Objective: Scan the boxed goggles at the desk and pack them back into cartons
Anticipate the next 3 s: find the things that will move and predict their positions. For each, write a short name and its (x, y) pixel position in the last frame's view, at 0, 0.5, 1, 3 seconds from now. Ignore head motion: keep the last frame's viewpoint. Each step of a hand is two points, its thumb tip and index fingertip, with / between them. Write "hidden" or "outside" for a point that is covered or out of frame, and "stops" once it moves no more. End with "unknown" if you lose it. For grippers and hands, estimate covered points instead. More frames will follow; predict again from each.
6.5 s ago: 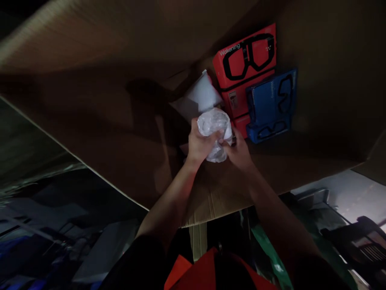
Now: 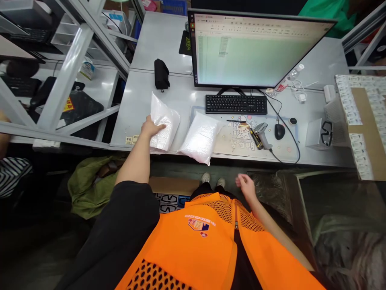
white plastic packet: (163, 125) (165, 125) (155, 125) hidden
white plastic packet: (200, 137) (194, 125) (174, 126) hidden
left hand: (165, 128)/(149, 116) (167, 128)/(155, 120) (160, 119)/(153, 122) (249, 237)/(248, 230)
right hand: (235, 174)/(236, 176) (191, 134)/(197, 129) (175, 135)/(178, 123) (243, 240)/(244, 237)

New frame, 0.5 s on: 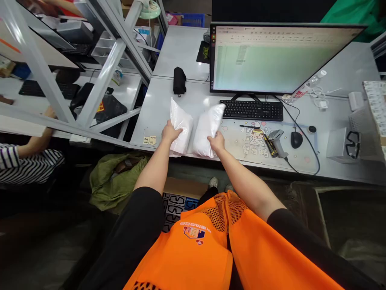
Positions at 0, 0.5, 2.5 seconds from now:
white plastic packet: (180, 127) (172, 127) hidden
white plastic packet: (207, 129) (188, 129) hidden
left hand: (182, 131)/(172, 122) (177, 121)/(170, 124) (258, 252)/(258, 243)
right hand: (205, 137)/(211, 133) (190, 137)/(193, 126) (251, 254)/(252, 251)

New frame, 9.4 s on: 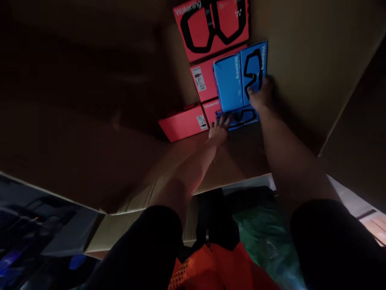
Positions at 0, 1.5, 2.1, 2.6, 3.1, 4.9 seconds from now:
blue goggles box: (239, 118) (201, 86) hidden hidden outside outside
blue goggles box: (229, 82) (223, 79) hidden hidden hidden outside
left hand: (226, 132)/(230, 117) (201, 88)/(191, 76) unknown

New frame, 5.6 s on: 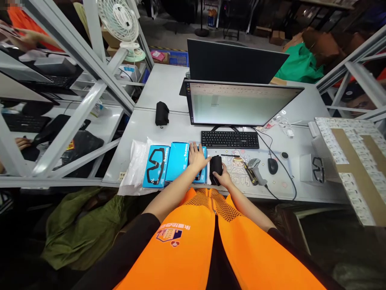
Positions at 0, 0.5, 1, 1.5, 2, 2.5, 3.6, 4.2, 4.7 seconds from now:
blue goggles box: (198, 164) (205, 166) (210, 175) (234, 179) (222, 180) (222, 180) (222, 180) (222, 179) (221, 177)
black pouch: (216, 168) (217, 170) (212, 169) (208, 169) stops
left hand: (209, 156)/(199, 144) (216, 159)/(216, 149) (213, 160)/(209, 148) (241, 168)/(237, 159) (229, 171)/(225, 163) (230, 170)/(225, 163) (229, 171)/(225, 163) (229, 170)/(225, 162) (230, 189)/(220, 174)
right hand: (214, 172)/(221, 163) (216, 173)/(222, 163) (207, 175)/(209, 162) (275, 167)/(279, 161) (268, 168)/(270, 161) (268, 168)/(269, 161) (268, 167)/(270, 161) (268, 168)/(272, 160) (260, 169)/(263, 161)

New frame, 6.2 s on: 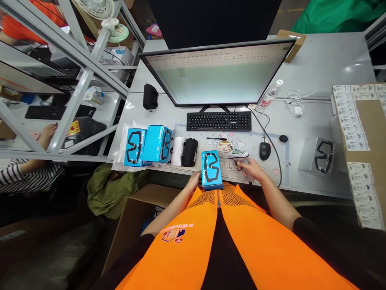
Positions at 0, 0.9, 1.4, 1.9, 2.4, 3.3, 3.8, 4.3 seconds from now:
blue goggles box: (211, 169) (212, 172) (210, 171) (107, 157) (82, 156) (94, 152) stops
blue goggles box: (134, 147) (134, 147) (134, 147) (134, 147) (134, 147) (134, 145) (102, 142) (189, 153)
grey barcode scanner: (239, 156) (243, 157) (238, 156) (249, 147) (251, 151) (249, 150) (250, 149) (261, 149)
left hand: (202, 167)/(205, 169) (211, 163)/(209, 153) (214, 170)/(205, 151) (130, 161)/(81, 140) (102, 151)/(84, 140) (144, 147)/(133, 135) (99, 144)/(77, 136) (178, 147)/(193, 142)
right hand: (236, 163)/(238, 164) (241, 166)/(243, 167) (235, 163)/(240, 164) (245, 155)/(250, 152) (240, 156)/(251, 152) (240, 156)/(250, 152) (242, 155)/(249, 152) (253, 157)/(259, 162)

